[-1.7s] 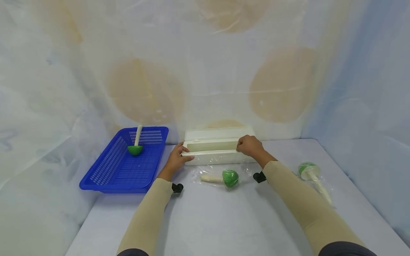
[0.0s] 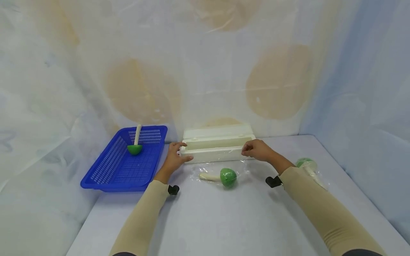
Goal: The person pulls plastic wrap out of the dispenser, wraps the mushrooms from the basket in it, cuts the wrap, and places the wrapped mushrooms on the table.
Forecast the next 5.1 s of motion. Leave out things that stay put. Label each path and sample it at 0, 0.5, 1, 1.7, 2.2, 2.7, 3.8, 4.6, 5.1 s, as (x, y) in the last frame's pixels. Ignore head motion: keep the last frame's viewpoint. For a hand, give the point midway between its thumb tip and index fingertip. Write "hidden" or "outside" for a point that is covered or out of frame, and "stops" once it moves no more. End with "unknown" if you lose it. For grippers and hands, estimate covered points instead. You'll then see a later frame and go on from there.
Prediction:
toy mushroom with green cap and white stem: (220, 177) (220, 177) (220, 177) (220, 177) (224, 166) (222, 167) (221, 167) (227, 167) (233, 166)
sheet of clear plastic wrap: (220, 167) (219, 163) (218, 160) (218, 161) (221, 164) (220, 166) (220, 167) (227, 171) (234, 168)
left hand: (193, 152) (194, 153) (194, 153) (196, 155) (207, 178) (214, 170) (215, 173) (224, 178) (225, 176)
right hand: (246, 154) (248, 146) (246, 147) (234, 157) (238, 158) (235, 161) (235, 167) (236, 162) (244, 145)

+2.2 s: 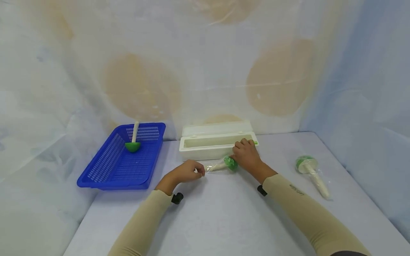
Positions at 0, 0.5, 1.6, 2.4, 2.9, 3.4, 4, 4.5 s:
toy mushroom with green cap and white stem: (224, 165) (222, 166) (220, 166) (227, 167) (232, 166) (233, 165) (231, 164) (229, 162)
sheet of clear plastic wrap: (220, 165) (220, 166) (220, 166) (225, 167) (229, 164) (231, 162) (230, 162) (227, 160)
left hand: (206, 176) (213, 168) (214, 171) (223, 177) (224, 174) (228, 172) (226, 171) (218, 164)
right hand: (237, 156) (234, 159) (234, 165) (235, 160) (243, 143) (240, 146) (236, 150) (232, 151)

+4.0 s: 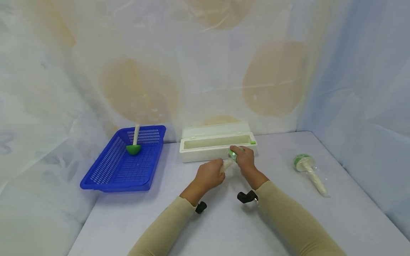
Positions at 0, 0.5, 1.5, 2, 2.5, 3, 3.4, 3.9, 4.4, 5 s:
left hand: (225, 170) (218, 164) (228, 180) (222, 178) (224, 170) (225, 173) (228, 174) (230, 177) (230, 175) (228, 170)
right hand: (234, 150) (231, 150) (227, 152) (227, 153) (230, 148) (233, 143) (237, 143) (241, 143) (238, 143) (237, 144)

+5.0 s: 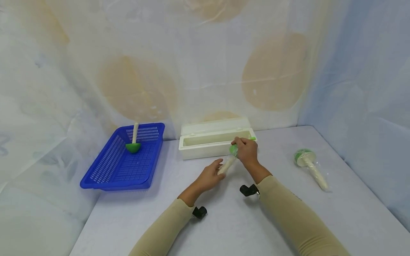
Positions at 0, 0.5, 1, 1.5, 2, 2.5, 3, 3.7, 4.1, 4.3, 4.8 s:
sheet of clear plastic wrap: (229, 161) (223, 162) (223, 162) (226, 160) (228, 160) (228, 158) (228, 155) (227, 155) (227, 155) (228, 156) (238, 157)
right hand: (237, 141) (227, 146) (230, 147) (235, 142) (237, 140) (239, 141) (240, 139) (238, 145) (238, 144) (239, 144) (248, 143)

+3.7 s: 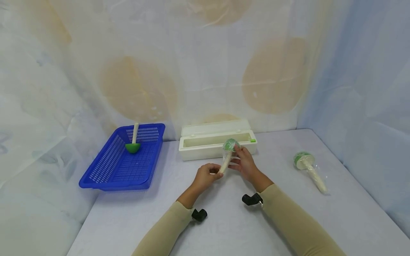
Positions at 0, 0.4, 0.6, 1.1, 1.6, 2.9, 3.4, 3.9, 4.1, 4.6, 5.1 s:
toy mushroom with green cap and white stem: (227, 156) (228, 156) (229, 157) (239, 159) (254, 163) (285, 177) (290, 176) (279, 172) stops
sheet of clear plastic wrap: (227, 156) (228, 156) (229, 157) (239, 159) (254, 163) (286, 175) (291, 175) (281, 172) stops
left hand: (226, 172) (227, 173) (229, 174) (226, 176) (200, 159) (184, 149) stops
right hand: (238, 146) (238, 146) (239, 146) (248, 145) (261, 147) (286, 155) (289, 155) (285, 150) (275, 146) (257, 140) (253, 142)

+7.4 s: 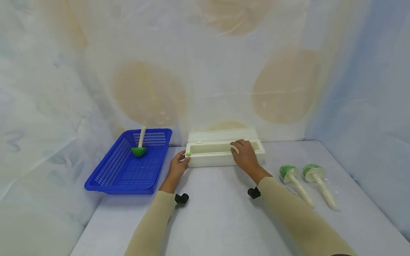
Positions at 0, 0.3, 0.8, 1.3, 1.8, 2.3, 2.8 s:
right hand: (234, 146) (265, 143) (264, 146) stops

